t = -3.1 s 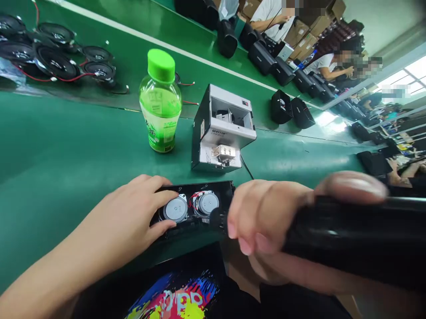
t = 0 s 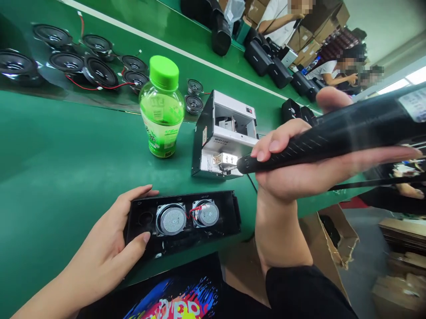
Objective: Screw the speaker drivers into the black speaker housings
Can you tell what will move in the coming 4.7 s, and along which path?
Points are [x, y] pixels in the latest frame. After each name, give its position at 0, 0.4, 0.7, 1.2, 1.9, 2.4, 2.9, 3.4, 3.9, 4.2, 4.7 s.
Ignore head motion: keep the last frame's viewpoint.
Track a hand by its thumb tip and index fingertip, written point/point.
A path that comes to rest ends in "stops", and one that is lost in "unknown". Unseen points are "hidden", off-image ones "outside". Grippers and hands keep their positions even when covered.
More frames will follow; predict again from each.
black electric screwdriver: [339, 133] [271, 155] hidden [191, 175] hidden [173, 188] [175, 175] hidden [386, 130] [358, 119] [376, 118]
left hand: [148, 225]/[149, 189] [143, 224]/[152, 187] [145, 226]/[156, 186] [144, 225]/[156, 186] [144, 223]/[157, 186] [143, 225]/[158, 192] [145, 225]/[159, 191] [141, 219]/[152, 186] [142, 220]/[149, 188] stops

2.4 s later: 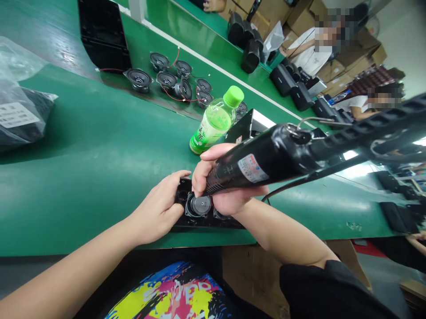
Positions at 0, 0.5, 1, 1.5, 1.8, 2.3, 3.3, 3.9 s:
black electric screwdriver: [250, 165] [242, 161] outside [387, 158] [372, 150] [385, 151] [344, 252] [253, 236]
black speaker housing with two drivers: [210, 207] [209, 206] [207, 209] [204, 209] [203, 210] [202, 210] [209, 206] [207, 205]
left hand: [176, 202]/[190, 179] [178, 203]/[190, 179] [173, 198]/[185, 174] [176, 198]/[183, 175] [173, 199]/[181, 175] [170, 200]/[179, 175] [175, 198]/[185, 174] [178, 198]/[191, 174]
right hand: [265, 192]/[204, 156] [260, 184]/[205, 154] unknown

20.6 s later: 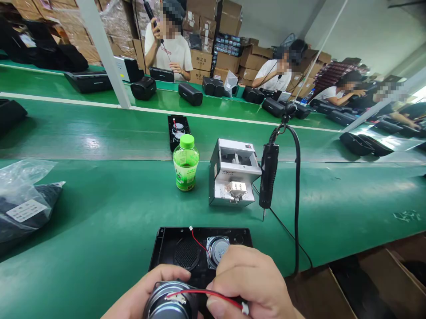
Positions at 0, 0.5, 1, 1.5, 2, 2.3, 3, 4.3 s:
black electric screwdriver: [268, 175] [268, 175] [268, 175] [268, 175] [268, 175] [268, 175] [268, 175] [345, 155]
round speaker driver with red wire: [218, 251] [218, 251] [218, 252] [221, 247] [221, 246] [220, 245] [225, 243] [219, 252]
round speaker driver with red wire: [170, 305] [168, 285] [167, 273] [179, 261] [180, 264] [181, 263] [180, 262] hidden
right hand: [206, 307]/[202, 303] [212, 314]/[206, 295] [211, 248]/[202, 242] [218, 256]/[218, 263] [218, 257]/[218, 265] [217, 253]/[219, 262] [253, 233]/[247, 219] [406, 157]/[310, 143]

